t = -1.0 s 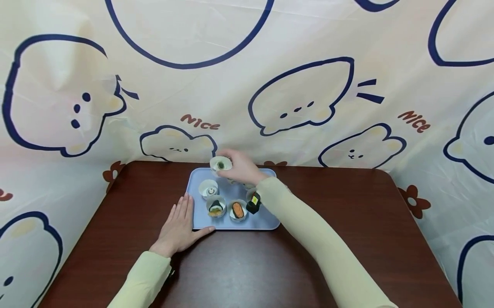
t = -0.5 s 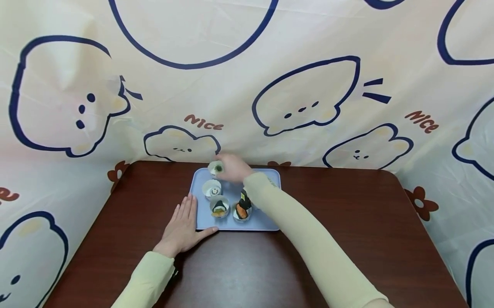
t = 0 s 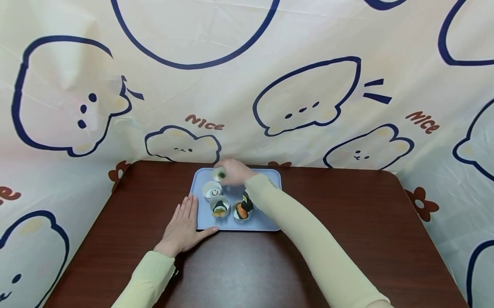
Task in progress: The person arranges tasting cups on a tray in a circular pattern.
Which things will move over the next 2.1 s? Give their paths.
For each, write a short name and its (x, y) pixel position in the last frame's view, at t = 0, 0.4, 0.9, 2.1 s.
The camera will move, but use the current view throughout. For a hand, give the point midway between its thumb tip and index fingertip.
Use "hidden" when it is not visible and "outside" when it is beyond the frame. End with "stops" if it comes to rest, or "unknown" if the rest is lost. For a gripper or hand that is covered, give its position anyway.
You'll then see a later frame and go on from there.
right hand: (212, 175) (214, 177) (215, 176) (269, 162)

